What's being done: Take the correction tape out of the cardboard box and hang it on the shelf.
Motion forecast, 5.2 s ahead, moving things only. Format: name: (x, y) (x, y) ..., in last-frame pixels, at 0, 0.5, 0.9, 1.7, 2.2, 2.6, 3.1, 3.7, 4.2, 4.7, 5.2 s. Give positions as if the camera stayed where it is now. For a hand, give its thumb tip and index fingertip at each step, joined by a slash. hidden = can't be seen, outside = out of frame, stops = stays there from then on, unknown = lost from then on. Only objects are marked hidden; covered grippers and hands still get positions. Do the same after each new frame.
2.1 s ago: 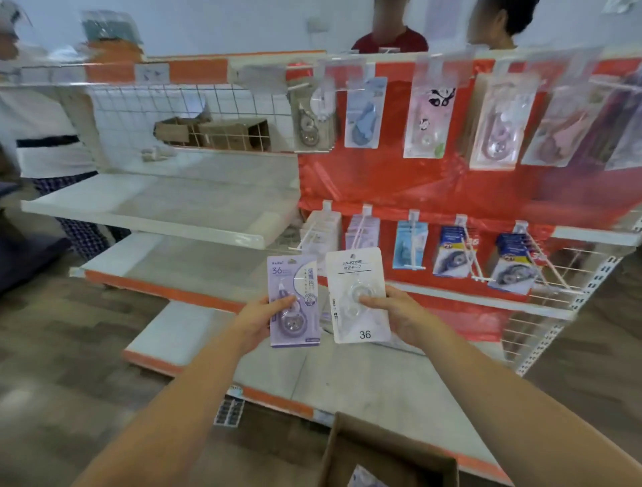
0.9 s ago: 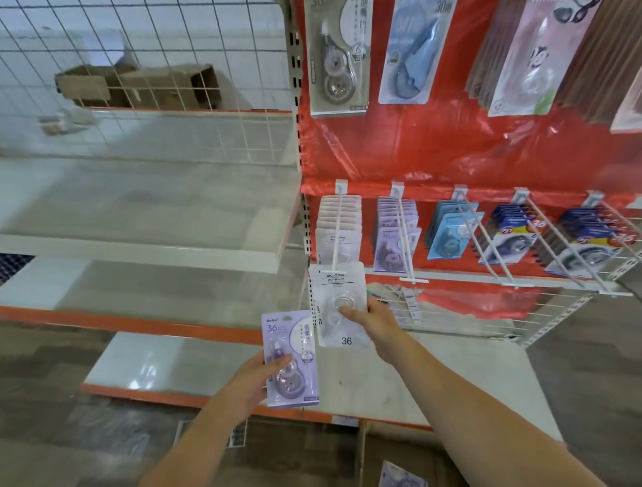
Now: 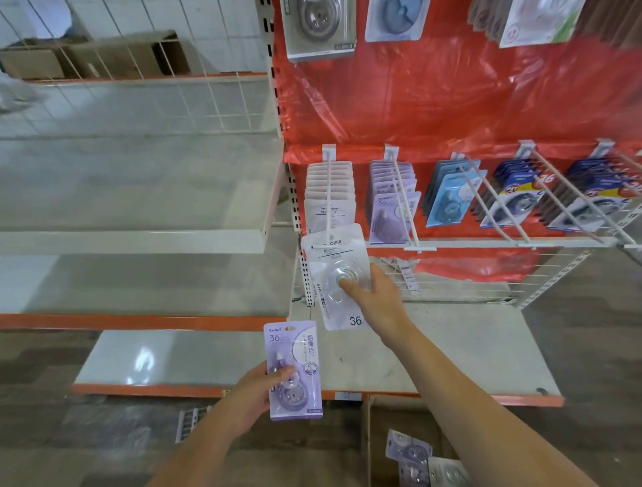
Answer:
white correction tape pack: (339, 277) (338, 277) (332, 237) (323, 234) stops
purple correction tape pack: (293, 370) (294, 381) (294, 369) (396, 291) (394, 274) (385, 230) (387, 226) (390, 220) stops
left hand: (305, 373)/(302, 362) (298, 385)/(303, 374) (303, 371)/(301, 363) (403, 299)/(402, 291) (403, 271)/(398, 268) (395, 229)/(383, 239) unknown
right hand: (340, 274)/(345, 268) (338, 276)/(341, 266) (334, 237)/(346, 240) (456, 283)/(454, 270) (449, 301)/(443, 288) (451, 301)/(448, 287) (468, 292)/(462, 280) (503, 334)/(498, 317) (520, 394)/(513, 381) (466, 447)/(460, 437) (461, 473)/(459, 469)

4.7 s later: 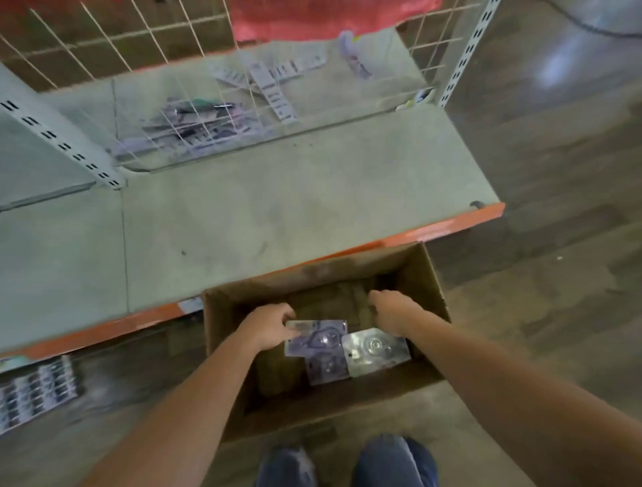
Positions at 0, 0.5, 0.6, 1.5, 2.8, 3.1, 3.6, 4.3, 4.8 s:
white correction tape pack: (375, 350) (375, 350) (375, 350) (369, 353) (399, 340) (556, 409) hidden hidden hidden
purple correction tape pack: (316, 337) (316, 337) (316, 338) (323, 333) (275, 352) (256, 450) hidden hidden hidden
left hand: (304, 331)/(296, 316) (294, 345)/(284, 334) (296, 347)/(286, 344) (309, 336)/(311, 342) (273, 345)/(270, 341) (267, 400)/(258, 381) unknown
right hand: (375, 314)/(368, 301) (384, 340)/(383, 335) (383, 338)/(380, 331) (370, 351)/(366, 335) (387, 340)/(391, 328) (525, 399)/(483, 370) unknown

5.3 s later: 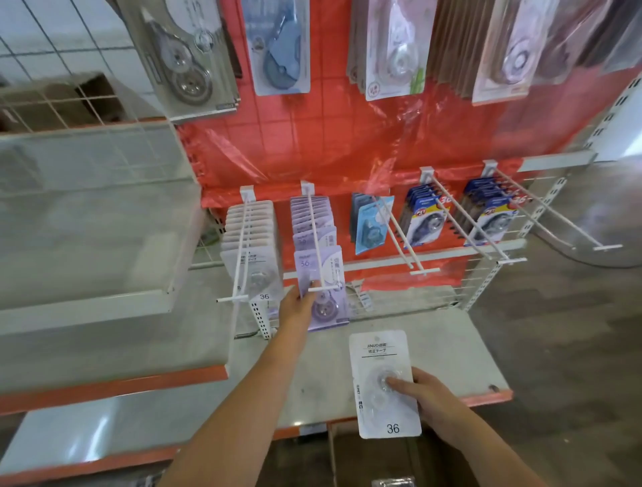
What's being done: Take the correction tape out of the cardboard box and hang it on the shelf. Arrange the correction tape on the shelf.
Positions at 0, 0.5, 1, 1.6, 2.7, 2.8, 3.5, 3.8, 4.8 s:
white correction tape pack: (384, 384) (377, 368) (304, 349) (262, 325) (251, 276) stops
purple correction tape pack: (322, 288) (315, 253) stops
purple correction tape pack: (393, 483) (393, 483) (393, 483) (393, 483) (393, 483) (393, 483) (393, 483) (393, 483) outside
left hand: (316, 284)/(315, 287) (312, 267)/(309, 271) (262, 330)/(256, 329) (214, 330)/(205, 332) (276, 333)/(269, 333) (296, 338)/(287, 339) (398, 449)/(388, 447) (381, 471)/(375, 468) (362, 458)/(361, 454)
right hand: (382, 383)/(378, 377) (376, 364)/(373, 361) (302, 351)/(301, 340) (254, 325)/(254, 318) (330, 307)/(342, 302) (355, 321)/(363, 316) (457, 458)/(457, 450) (431, 478)/(429, 472) outside/(394, 479)

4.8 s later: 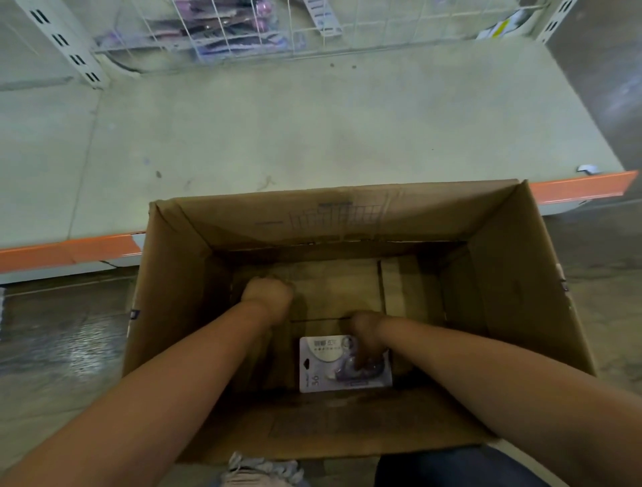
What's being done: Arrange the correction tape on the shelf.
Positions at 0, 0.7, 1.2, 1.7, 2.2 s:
purple correction tape pack: (345, 362) (397, 258) hidden hidden hidden
left hand: (283, 298)/(286, 293) (235, 283)/(229, 268) unknown
right hand: (355, 365)/(344, 332) (392, 298)/(389, 269) unknown

